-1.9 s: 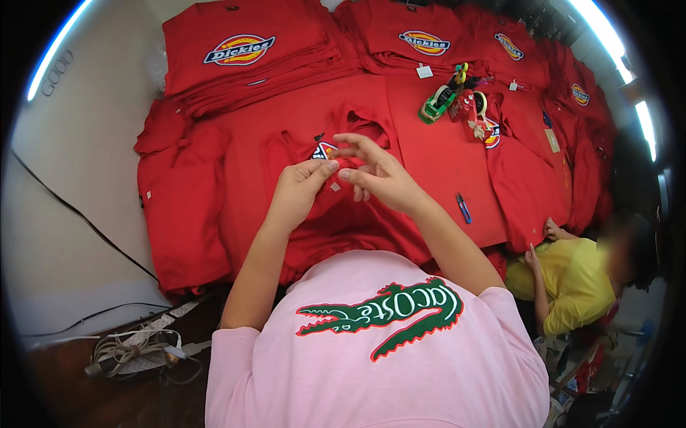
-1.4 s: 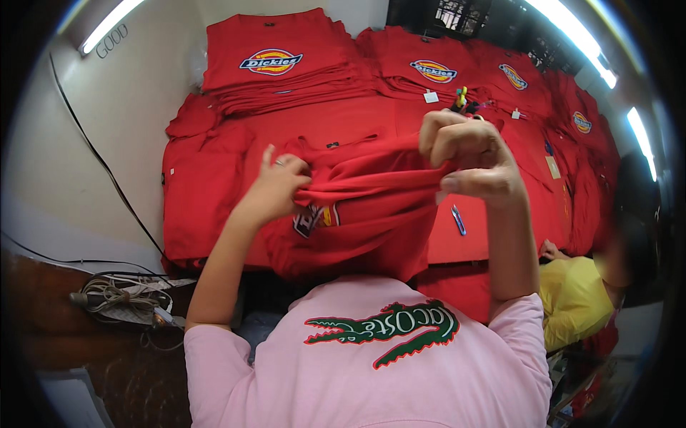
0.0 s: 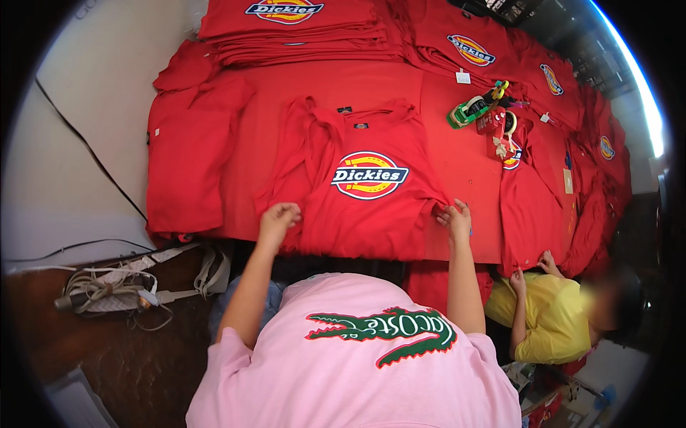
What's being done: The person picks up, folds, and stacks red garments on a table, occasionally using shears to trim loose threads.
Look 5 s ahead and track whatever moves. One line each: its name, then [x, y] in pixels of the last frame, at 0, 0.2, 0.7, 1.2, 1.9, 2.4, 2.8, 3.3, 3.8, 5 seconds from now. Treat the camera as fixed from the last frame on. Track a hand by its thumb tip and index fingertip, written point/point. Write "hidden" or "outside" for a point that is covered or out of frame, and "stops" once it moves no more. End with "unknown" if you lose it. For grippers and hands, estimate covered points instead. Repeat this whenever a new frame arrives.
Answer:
red Dickies tank top: [364, 187] [369, 180] [451, 241] [464, 404] outside outside outside outside outside [472, 315]
left hand: [294, 206]/[294, 205] [312, 213]/[308, 218] [245, 183]/[266, 178] [291, 233]/[306, 229] [426, 332]/[437, 330] [505, 332]/[500, 331] [493, 374]/[497, 367] [476, 370]/[483, 358] [504, 364]/[503, 362] [289, 291]/[290, 284]
right hand: [448, 204]/[450, 200] [445, 207]/[445, 199] [498, 232]/[507, 214] [479, 366]/[492, 352] outside [498, 413]/[494, 410] [497, 390]/[499, 384] [482, 387]/[478, 384] [467, 388]/[466, 382] [433, 308]/[447, 299]

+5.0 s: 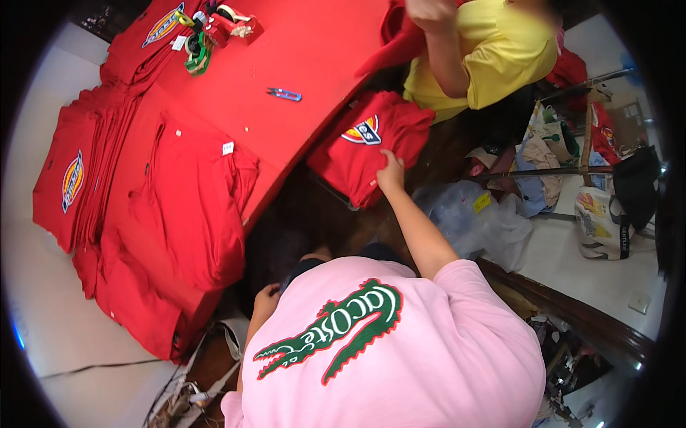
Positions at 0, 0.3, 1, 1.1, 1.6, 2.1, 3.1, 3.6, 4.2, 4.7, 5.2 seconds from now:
red Dickies tank top: [370, 144] [360, 139] [331, 123] [320, 134] [260, 138] [260, 138] [260, 138] [260, 138] [260, 138] hidden hidden
red Dickies tank top: [195, 203] [195, 203] [195, 203] [195, 203] [195, 203] [199, 202] [219, 162] [417, 126] [406, 159] [376, 147] [376, 147]
left hand: [280, 293]/[278, 287] [258, 301]/[257, 299] [270, 314]/[267, 311] [269, 317]/[265, 315] [215, 280]/[218, 279] [195, 269]/[182, 278] [55, 310]/[47, 282] [333, 111]/[338, 120] [442, 150]/[444, 143] [327, 223]/[324, 215] [228, 295]/[233, 289]
right hand: [382, 172]/[384, 151] [396, 163]/[406, 154] [343, 131]/[358, 108] [350, 135]/[364, 108] [312, 139]/[324, 145] [228, 152]/[234, 143] outside [515, 105]/[513, 120] [445, 224]/[440, 217] [588, 325]/[532, 314] unknown

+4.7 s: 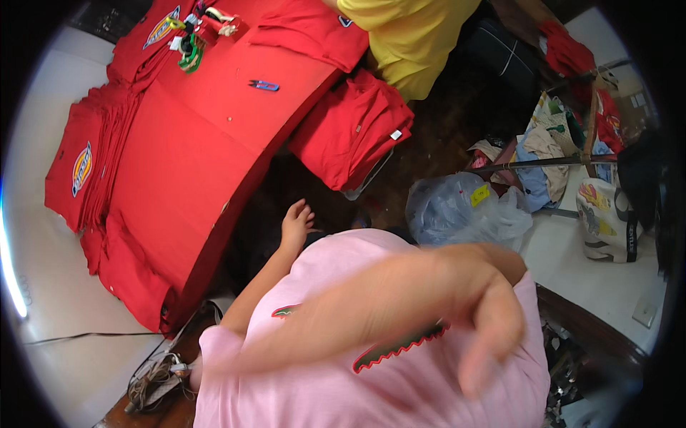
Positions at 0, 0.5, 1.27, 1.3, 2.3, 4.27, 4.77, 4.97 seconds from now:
red Dickies tank top: [134, 273] [134, 273] [126, 278] [123, 277] [173, 190] [89, 188] [47, 170] [88, 197]
left hand: [303, 208]/[303, 201] [211, 274]/[216, 270] [130, 278]/[126, 282] [125, 281]/[123, 284] [161, 221]/[161, 224] unknown
right hand: [470, 333]/[296, 268] [82, 416]/[96, 416] [202, 187]/[212, 190] [201, 186]/[212, 188] [157, 151]/[155, 151] unknown

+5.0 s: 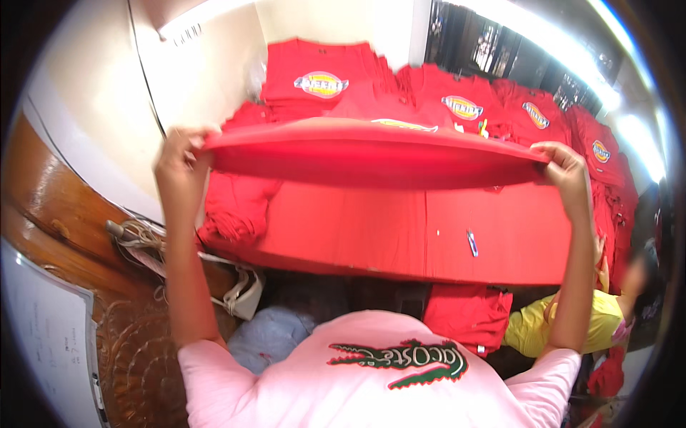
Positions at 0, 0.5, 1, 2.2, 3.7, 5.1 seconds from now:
red Dickies tank top: [375, 144] [386, 214] [383, 210] [387, 217] [378, 200] [373, 218]
left hand: [207, 146]/[210, 131] [308, 298]/[307, 291] [307, 267]/[311, 270] [282, 284]/[282, 282] [344, 124]/[358, 129] [283, 192]/[284, 193]
right hand: [546, 161]/[536, 146] [461, 276]/[465, 265] [456, 257]/[455, 246] [464, 274]/[463, 268] [426, 143]/[424, 147] [441, 197]/[445, 191]

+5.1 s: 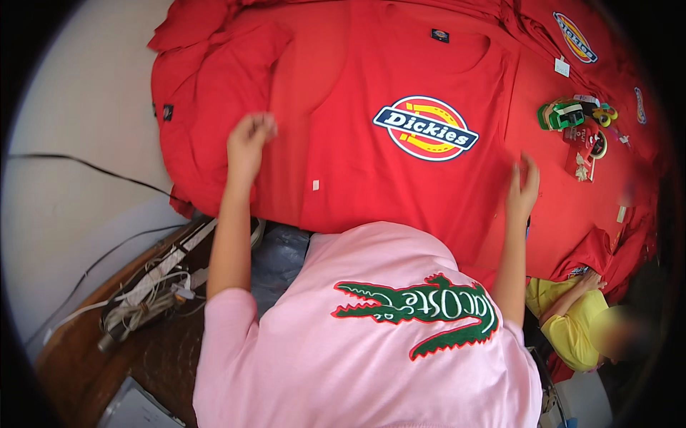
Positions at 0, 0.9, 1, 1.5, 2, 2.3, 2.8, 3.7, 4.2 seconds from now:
red Dickies tank top: [413, 150] [405, 136] [410, 139] [407, 142] [400, 138] [405, 143] [402, 147] [391, 142] [395, 151]
left hand: [269, 123]/[271, 120] [303, 202]/[294, 201] [305, 195]/[296, 192] [300, 168]/[296, 169] [289, 168]/[285, 170] [306, 127]/[295, 112] [294, 108]/[297, 106] [292, 211]/[288, 210] [284, 216]/[286, 214]
right hand: [517, 163]/[524, 154] [494, 230]/[483, 229] [493, 229]/[482, 228] [482, 210]/[475, 206] [492, 207]/[490, 205] [507, 168]/[507, 161] [502, 159]/[502, 163] [468, 244]/[469, 245] [466, 265]/[471, 262]

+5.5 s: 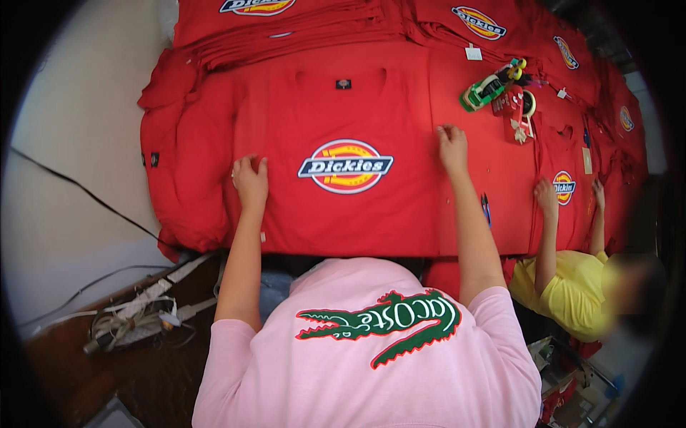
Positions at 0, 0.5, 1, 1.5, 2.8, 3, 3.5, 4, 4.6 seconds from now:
red Dickies tank top: [348, 177] [346, 160] stops
left hand: [264, 161]/[253, 157] [273, 59]/[265, 60] [330, 122]/[301, 102] [284, 250]/[256, 235] [272, 218]/[257, 205] [280, 210]/[265, 177] [269, 199]/[261, 171] [263, 176]/[259, 155] [266, 216]/[261, 181]
right hand: [440, 128]/[445, 129] [409, 60]/[418, 59] [382, 103]/[397, 78] [420, 232]/[440, 207] [273, 179]/[266, 170] [271, 193]/[269, 186] [274, 183]/[266, 174] [288, 267]/[278, 262] [268, 192]/[271, 190]

